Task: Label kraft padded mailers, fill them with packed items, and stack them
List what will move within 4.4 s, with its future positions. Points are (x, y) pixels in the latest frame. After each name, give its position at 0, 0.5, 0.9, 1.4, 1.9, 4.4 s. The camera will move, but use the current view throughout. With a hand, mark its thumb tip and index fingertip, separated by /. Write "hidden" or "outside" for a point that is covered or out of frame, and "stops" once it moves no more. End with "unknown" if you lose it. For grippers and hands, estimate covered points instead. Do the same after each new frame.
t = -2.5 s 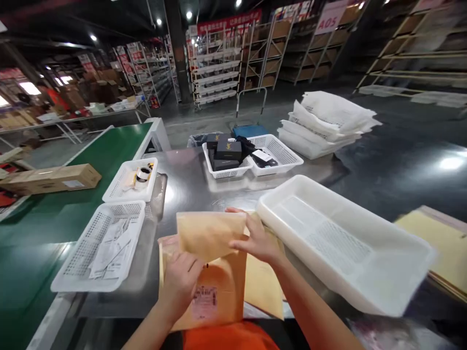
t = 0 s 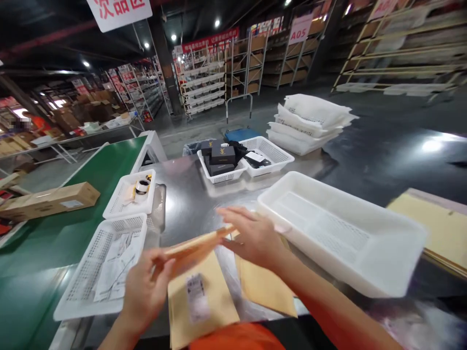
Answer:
labeled kraft padded mailer: (196, 251) (207, 265) (355, 204) (361, 203) stops
labeled kraft padded mailer: (201, 297) (201, 297) (198, 283) (195, 292) (203, 284) (200, 281)
small kraft packet: (266, 284) (266, 284) (266, 284) (264, 264) (245, 210) hidden
pink adhesive backing strips: (281, 228) (295, 225) hidden hidden hidden hidden
left hand: (171, 256)/(168, 258) (173, 260)/(174, 250) (173, 253)/(174, 250) (182, 271)/(183, 250) (190, 252)/(194, 249) (151, 263)/(153, 258)
right hand: (217, 234)/(218, 224) (240, 252)/(235, 233) (397, 210)/(403, 211) (266, 255)/(265, 246) (265, 222)/(267, 225) (255, 237)/(241, 234)

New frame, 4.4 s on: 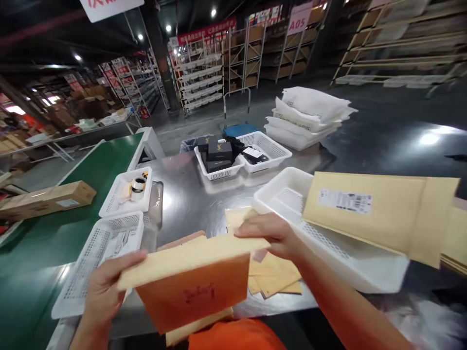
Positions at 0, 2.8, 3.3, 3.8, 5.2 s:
labeled kraft padded mailer: (193, 282) (343, 216) stops
labeled kraft padded mailer: (197, 328) (192, 287) (209, 292) (201, 268) (179, 292)
small kraft packet: (241, 219) (253, 234) hidden hidden hidden
pink adhesive backing strips: hidden (284, 262) hidden hidden (296, 231)
left hand: (140, 267)/(143, 260) (178, 252)/(183, 255) (201, 257)/(205, 261) (197, 262)/(204, 265) (135, 275)/(141, 265)
right hand: (248, 238)/(234, 234) (259, 235)/(262, 238) unknown

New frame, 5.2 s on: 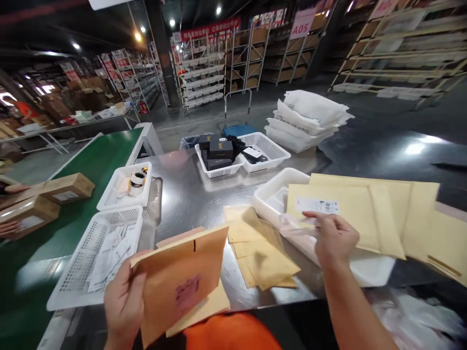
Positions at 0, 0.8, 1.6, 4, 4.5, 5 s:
labeled kraft padded mailer: (182, 282) (198, 280) (198, 257) (337, 214) stops
labeled kraft padded mailer: (204, 309) (204, 309) (204, 309) (193, 271) (195, 278) (211, 282)
small kraft packet: (241, 224) (241, 224) (241, 224) (241, 224) (246, 225) (215, 212)
pink adhesive backing strips: (296, 226) hidden (256, 231) hidden (267, 254) (239, 255)
left hand: (142, 265)/(146, 255) (135, 271)/(138, 268) (180, 262)/(185, 270) (180, 266)/(182, 250) (182, 250)/(186, 246) (204, 249)/(208, 254)
right hand: (317, 208)/(316, 222) (253, 232)/(241, 234) (198, 253)/(206, 245) unknown

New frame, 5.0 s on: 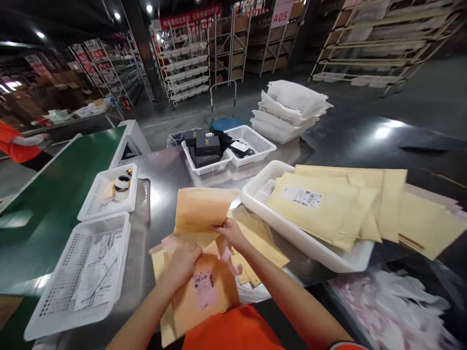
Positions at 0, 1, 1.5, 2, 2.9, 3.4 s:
labeled kraft padded mailer: (203, 287) (191, 271) (201, 246) (158, 279) (177, 326) (171, 291)
pink adhesive backing strips: (229, 259) (246, 265) hidden hidden (258, 274) (256, 273)
left hand: (194, 254)/(199, 258) (147, 262)/(141, 244) (186, 274)/(198, 274) (121, 266)/(129, 257) (110, 302)/(128, 290) (129, 271)/(121, 271)
right hand: (209, 230)/(208, 228) (226, 240)/(224, 239) (172, 277)/(182, 280) unknown

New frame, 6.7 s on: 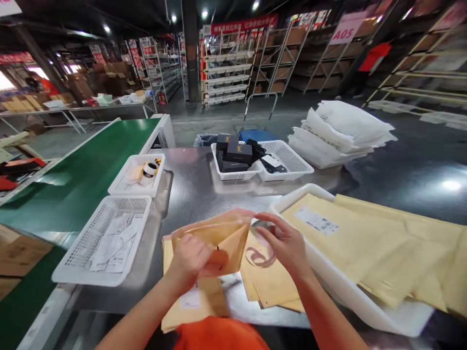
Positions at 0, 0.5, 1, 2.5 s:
labeled kraft padded mailer: (212, 251) (222, 254) (232, 234) (228, 291)
pink adhesive backing strips: (260, 251) (264, 282) (219, 297) (295, 276)
left hand: (209, 250)/(211, 254) (178, 241)/(172, 227) (208, 256)/(217, 252) (161, 275)/(168, 274)
right hand: (255, 227)/(255, 217) (253, 238)/(251, 240) (203, 258)/(210, 262) (281, 257)/(267, 253)

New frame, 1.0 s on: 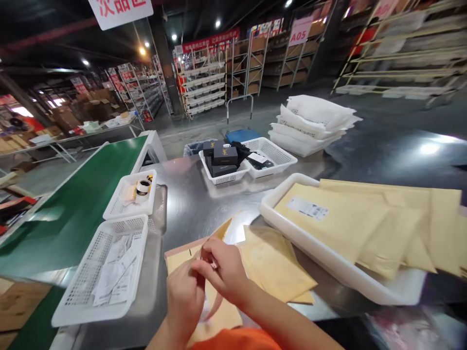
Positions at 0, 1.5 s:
labeled kraft padded mailer: (215, 238) (210, 292)
pink adhesive backing strips: (212, 303) (279, 267)
left hand: (201, 264)/(210, 258) (151, 292)/(162, 290)
right hand: (192, 267)/(202, 269) (263, 251)/(253, 251)

